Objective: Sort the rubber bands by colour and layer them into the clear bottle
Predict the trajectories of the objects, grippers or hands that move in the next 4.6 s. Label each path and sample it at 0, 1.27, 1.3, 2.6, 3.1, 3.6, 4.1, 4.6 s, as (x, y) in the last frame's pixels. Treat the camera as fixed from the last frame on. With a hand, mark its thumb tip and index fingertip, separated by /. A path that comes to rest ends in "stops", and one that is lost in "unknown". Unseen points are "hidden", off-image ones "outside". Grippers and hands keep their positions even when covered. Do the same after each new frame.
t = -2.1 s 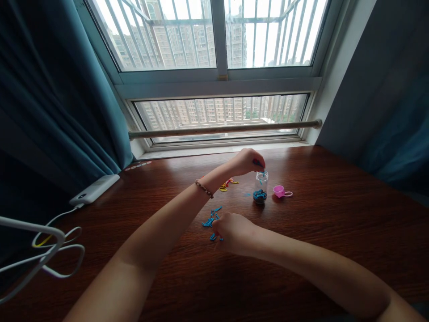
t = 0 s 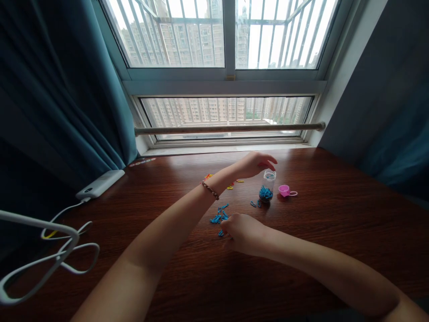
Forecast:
bunch of blue rubber bands: hidden (237, 224) (237, 224) (272, 161) (271, 159) (270, 164) (271, 169) hidden
left hand: (271, 167)/(279, 166) (230, 237)/(233, 209) (230, 235)/(233, 210) (230, 217)/(231, 213) stops
right hand: (230, 242)/(227, 237) (236, 242)/(236, 217) (236, 240)/(236, 219) (274, 165)/(274, 165) (274, 163)/(273, 162) (271, 168)/(270, 166) (273, 172)/(272, 171) (267, 168)/(267, 170)

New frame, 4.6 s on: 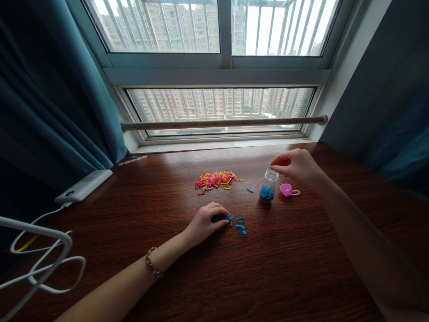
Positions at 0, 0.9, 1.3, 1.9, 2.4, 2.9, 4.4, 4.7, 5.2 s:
bunch of blue rubber bands: hidden (220, 225) (218, 225) (218, 223) (218, 205) (266, 164) hidden hidden hidden
left hand: (228, 221)/(230, 217) (221, 220)/(221, 210) (218, 239)/(217, 225) (216, 223)/(216, 225) (215, 207)/(215, 206) (265, 166)/(266, 165) (275, 167)/(281, 167) (244, 195)/(245, 196) (220, 220)/(218, 218)
right hand: (269, 168)/(269, 170) (241, 207)/(239, 209) (225, 232)/(221, 228) (227, 231)/(228, 231) (229, 233)/(232, 232) (228, 236)/(232, 232) (229, 236)/(231, 234) (240, 229)/(239, 231) (289, 204)/(291, 203)

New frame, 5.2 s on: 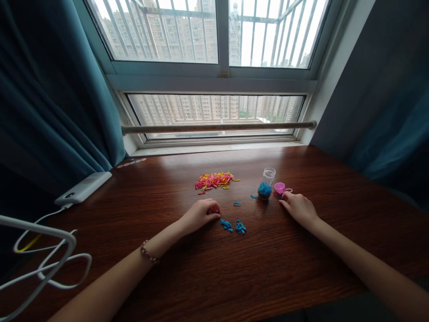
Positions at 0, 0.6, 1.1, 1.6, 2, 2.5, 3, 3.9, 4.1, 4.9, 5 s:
bunch of blue rubber bands: (241, 228) (241, 228) (241, 228) (241, 228) (241, 228) (241, 231) (240, 228) (237, 231) (239, 233) (268, 165) (266, 166)
blue rubber band: (254, 196) (248, 203) hidden hidden hidden hidden hidden hidden hidden hidden hidden
left hand: (220, 216)/(218, 214) (221, 218)/(223, 219) (226, 234)/(225, 223) (228, 232)/(233, 231) (226, 230)/(229, 232) (223, 226)/(227, 224) (219, 230)/(220, 221) (229, 226)/(229, 224) (228, 226)/(227, 225) stops
right hand: (283, 201)/(285, 200) (256, 204)/(255, 207) (253, 199)/(251, 200) (246, 206)/(241, 204) (237, 215)/(228, 213) (242, 223)/(236, 224) (240, 235)/(236, 227) (240, 233)/(234, 231) (242, 234)/(238, 235) (271, 167)/(268, 165) (270, 166)/(268, 165)

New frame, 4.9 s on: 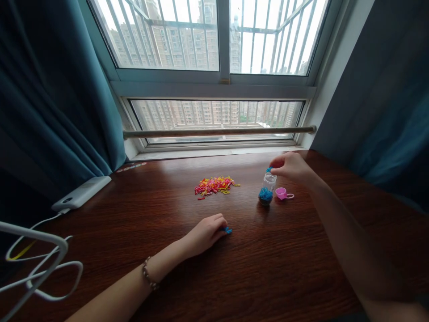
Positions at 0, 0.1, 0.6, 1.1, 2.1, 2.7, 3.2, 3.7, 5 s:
bunch of blue rubber bands: (228, 231) (228, 231) (228, 230) (228, 230) (218, 212) (261, 170) (273, 173) (275, 174) hidden
left hand: (226, 231)/(225, 232) (227, 231)/(225, 232) (227, 232)/(226, 233) (228, 231)/(226, 233) (221, 215)/(219, 215) (261, 172)/(260, 171) (272, 174)/(273, 176) (272, 174)/(279, 174) (241, 189)/(245, 188)
right hand: (272, 171)/(269, 170) (272, 171)/(269, 170) (271, 172)/(269, 171) (271, 172)/(271, 172) (232, 221)/(232, 224) (221, 227)/(223, 227) stops

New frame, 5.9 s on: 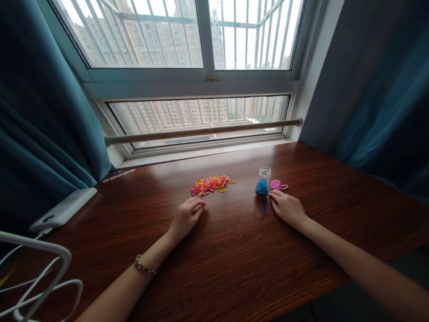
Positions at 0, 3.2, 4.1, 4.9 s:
left hand: (203, 207)/(207, 206) (195, 198)/(198, 197) (198, 198)/(201, 197) (193, 193)/(194, 186)

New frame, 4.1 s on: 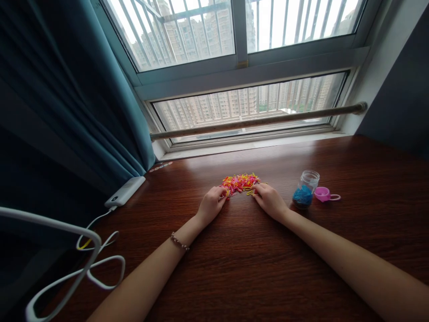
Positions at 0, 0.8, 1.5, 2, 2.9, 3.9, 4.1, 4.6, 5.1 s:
small bunch of yellow rubber bands: (251, 192) (252, 195) (251, 191) (243, 230) stops
yellow rubber band: hidden hidden hidden hidden hidden hidden (256, 185) (256, 186) (244, 228)
left hand: (226, 197)/(228, 196) (221, 191)/(222, 184) (221, 192)/(224, 191) (225, 192)/(224, 194) (221, 191)/(223, 190) (222, 194)/(225, 190) (223, 193)/(225, 191) (222, 194)/(229, 192) (226, 197)/(227, 193)
right hand: (255, 195)/(250, 191) (255, 194)/(252, 196) (255, 192)/(252, 190) (242, 215)/(239, 214) (256, 191)/(249, 187) (258, 185)/(255, 188) (257, 186)/(254, 188) (257, 186)/(254, 189) (244, 219)/(242, 219)

